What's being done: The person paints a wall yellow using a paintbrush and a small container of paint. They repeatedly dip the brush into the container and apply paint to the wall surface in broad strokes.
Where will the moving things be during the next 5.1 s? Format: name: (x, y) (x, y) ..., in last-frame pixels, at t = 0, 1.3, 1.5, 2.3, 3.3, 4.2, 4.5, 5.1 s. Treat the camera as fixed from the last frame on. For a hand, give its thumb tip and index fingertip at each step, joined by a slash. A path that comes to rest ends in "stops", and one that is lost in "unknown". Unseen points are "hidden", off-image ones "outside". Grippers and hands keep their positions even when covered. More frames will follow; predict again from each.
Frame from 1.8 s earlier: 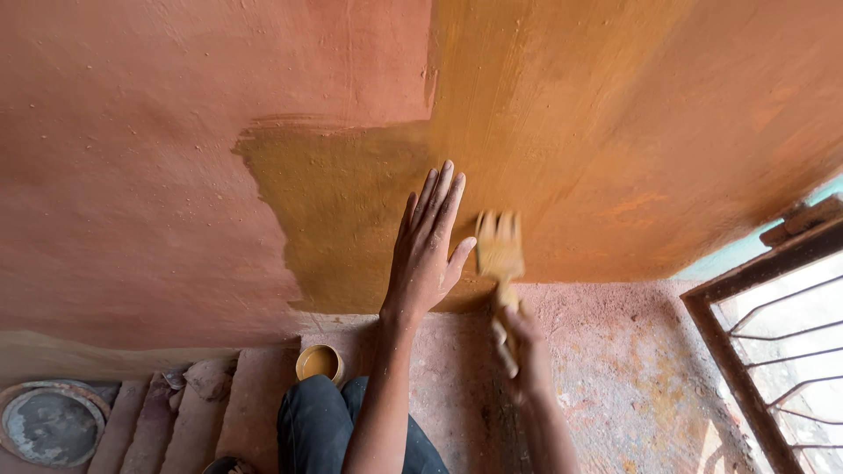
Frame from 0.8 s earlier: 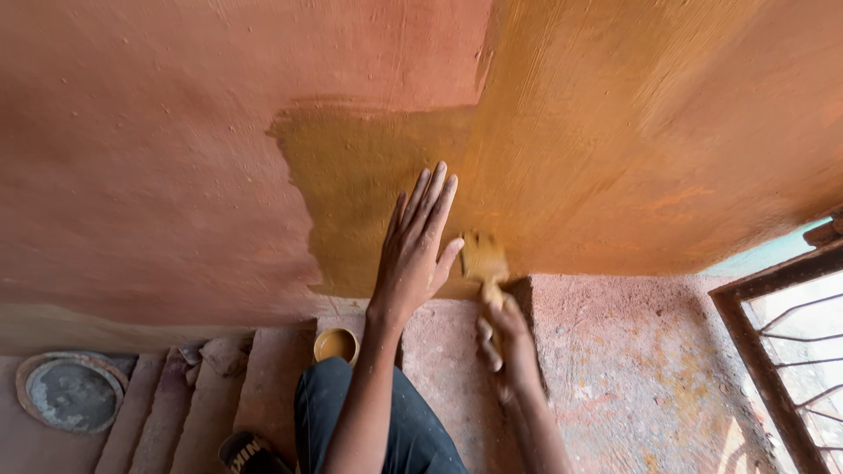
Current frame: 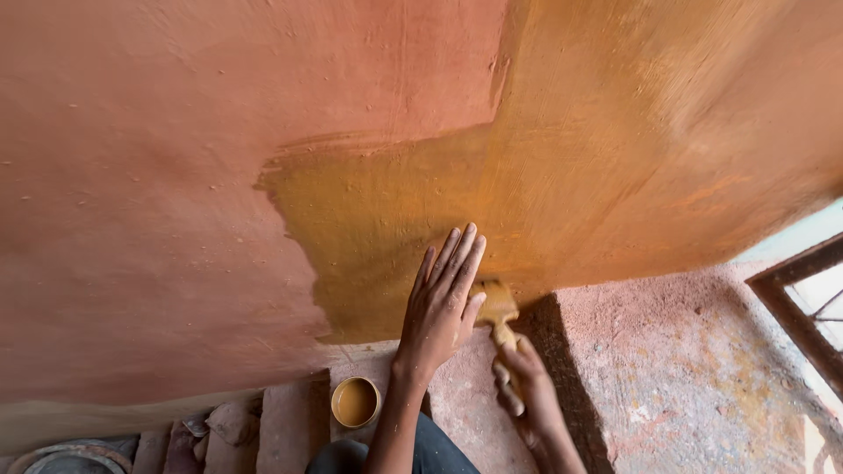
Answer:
wooden-handled paintbrush: (499, 324) (506, 354) (518, 311) (508, 294) (435, 341) (409, 326) (411, 308) (419, 298)
left hand: (481, 293)/(479, 239) (472, 300)/(475, 254) (466, 299)/(467, 252) (426, 301)/(419, 251) (373, 303)/(351, 254) (347, 306)/(322, 259) stops
right hand: (508, 343)/(496, 335) (511, 360)/(500, 354) (526, 349)/(513, 334) (512, 340)/(497, 314) (436, 365)/(428, 357) (413, 360)/(407, 344) (414, 346)/(408, 326) (416, 347)/(406, 315)

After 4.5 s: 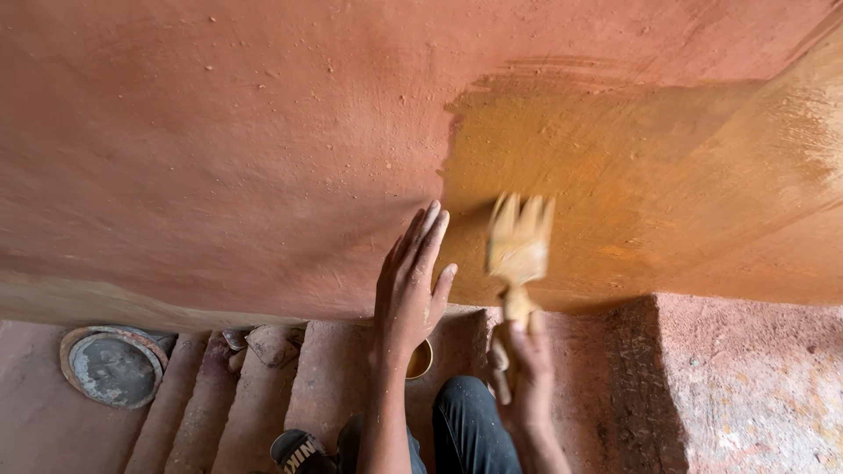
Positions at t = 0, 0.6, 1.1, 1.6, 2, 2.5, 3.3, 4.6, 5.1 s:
wooden-handled paintbrush: (515, 283) (545, 274) (506, 281) (451, 320) (482, 289) (609, 296) (663, 296) (768, 313) (613, 333)
left hand: (450, 266)/(440, 211) (445, 265)/(438, 210) (438, 261)/(433, 209) (428, 256)/(434, 209) (432, 260)/(442, 213) (488, 278)/(515, 233) (558, 277)/(591, 245) (607, 293)/(640, 260) (576, 282)/(611, 246)
right hand: (515, 325)/(505, 301) (534, 329)/(522, 291) (510, 330)/(501, 304) (452, 339)/(445, 333) (482, 332)/(478, 307) (604, 347)/(589, 325) (660, 348)/(656, 313) (771, 362)/(742, 317) (622, 369)/(604, 351)

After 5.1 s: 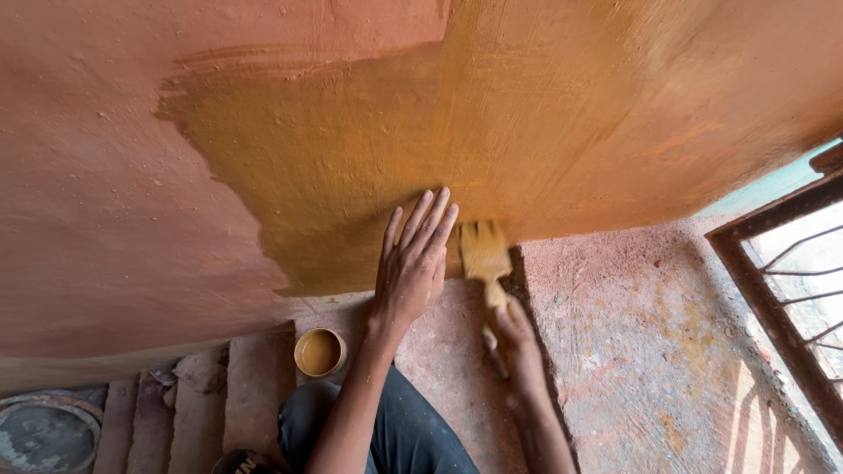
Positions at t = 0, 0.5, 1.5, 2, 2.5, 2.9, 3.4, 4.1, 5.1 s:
wooden-handled paintbrush: (491, 280) (450, 298) (429, 252) (383, 322) (378, 248) (357, 286) (344, 309) (371, 307) (422, 277)
left hand: (436, 243)/(451, 202) (405, 239)/(410, 195) (350, 243)/(341, 195) (317, 253)/(303, 207) (298, 260)/(276, 213) (284, 257)/(261, 213) (282, 266)/(258, 218) (311, 270)/(303, 222) (360, 277)/(370, 238)
right hand: (500, 312)/(489, 299) (457, 319)/(445, 309) (443, 296)/(431, 286) (390, 337)/(384, 324) (382, 293)/(372, 276) (368, 314)/(357, 316) (344, 332)/(335, 337) (376, 336)/(367, 342) (430, 311)/(418, 312)

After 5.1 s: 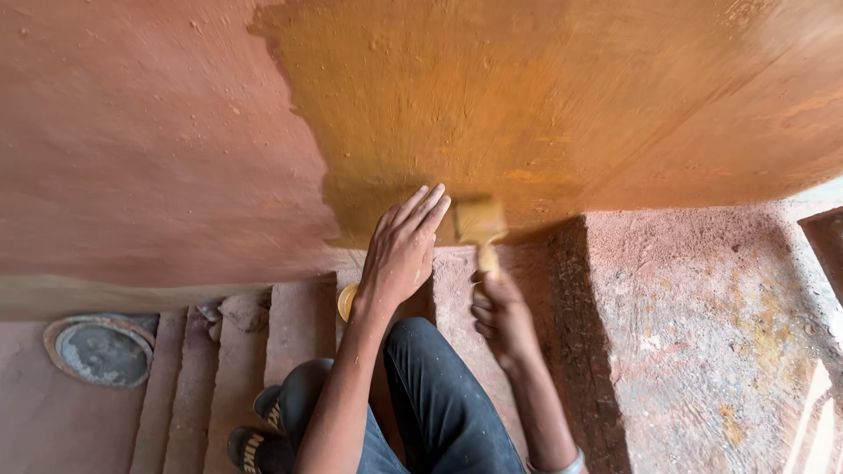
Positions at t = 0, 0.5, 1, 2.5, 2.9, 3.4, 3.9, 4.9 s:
wooden-handled paintbrush: (485, 244) (502, 281) (426, 300) (409, 308) (400, 301) (389, 304) (410, 296) (406, 294)
small round paint cup: (348, 303) (348, 303) (348, 303) (348, 303) (371, 297) stops
left hand: (427, 234)/(443, 194) (446, 234)/(467, 199) (445, 231)/(466, 199) (340, 272)/(338, 270) (384, 306)/(385, 306) (388, 311)/(385, 310) stops
right hand: (490, 279)/(476, 279) (499, 307)/(492, 305) (431, 311)/(438, 292) (435, 326)/(435, 311) (405, 291)/(409, 287) (395, 289)/(390, 284) (434, 285)/(406, 295) (424, 289)/(414, 289)

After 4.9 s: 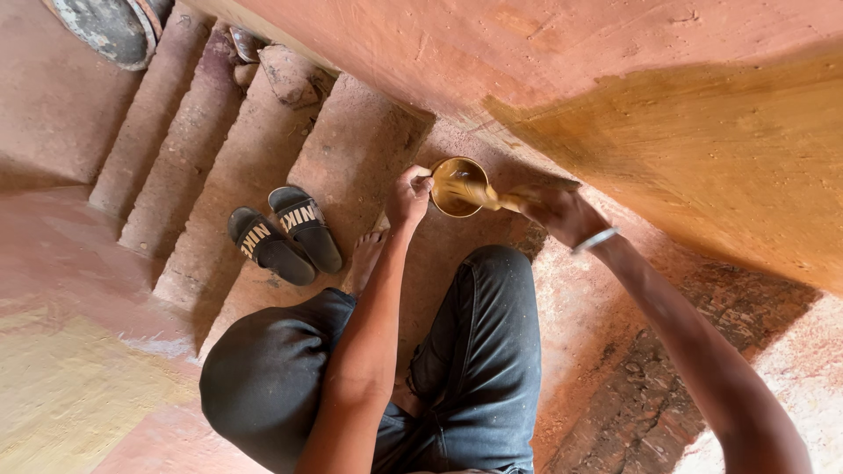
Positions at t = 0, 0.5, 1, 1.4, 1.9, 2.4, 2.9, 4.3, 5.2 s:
wooden-handled paintbrush: (493, 199) (513, 201) (498, 197) (520, 211) (492, 203) (666, 168) hidden hidden hidden
small round paint cup: (460, 187) (456, 186) (458, 186) (455, 189) (451, 194) (524, 207) (524, 207) hidden hidden
left hand: (430, 179)/(427, 174) (431, 177)/(428, 172) (433, 178)/(429, 172) (431, 178)/(427, 173) (425, 180)/(423, 177) (483, 75)/(485, 62) unknown
right hand: (518, 208)/(506, 200) (546, 197)/(538, 195) (533, 202)/(525, 203) (557, 221)/(556, 217) (523, 230)/(528, 196) (644, 211)/(648, 192) unknown

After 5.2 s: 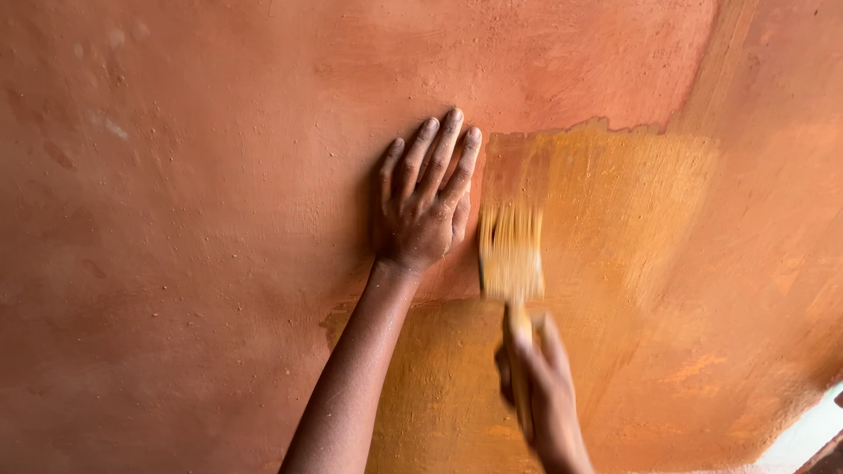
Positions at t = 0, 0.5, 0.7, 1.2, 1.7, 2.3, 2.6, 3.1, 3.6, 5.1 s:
wooden-handled paintbrush: (514, 302) (533, 261) (510, 313) (531, 266) (520, 442) (559, 276) (583, 243) (536, 439) (573, 282) (550, 433)
left hand: (466, 178)/(474, 130) (466, 184)/(473, 133) (469, 178)/(472, 127) (468, 187)/(471, 137) (474, 191)/(477, 144) (474, 199)/(477, 154) (473, 200)/(475, 157) (473, 202)/(478, 159) (469, 209)/(477, 165) (460, 208)/(471, 167)
right hand: (519, 339)/(516, 329) (544, 314)/(532, 298) (513, 349)/(511, 345) (536, 312)/(524, 301) (534, 450)/(516, 439) (580, 281)/(550, 276) (601, 267)/(579, 248) (533, 464)/(518, 440) (594, 290)/(568, 287) (554, 458)/(541, 438)

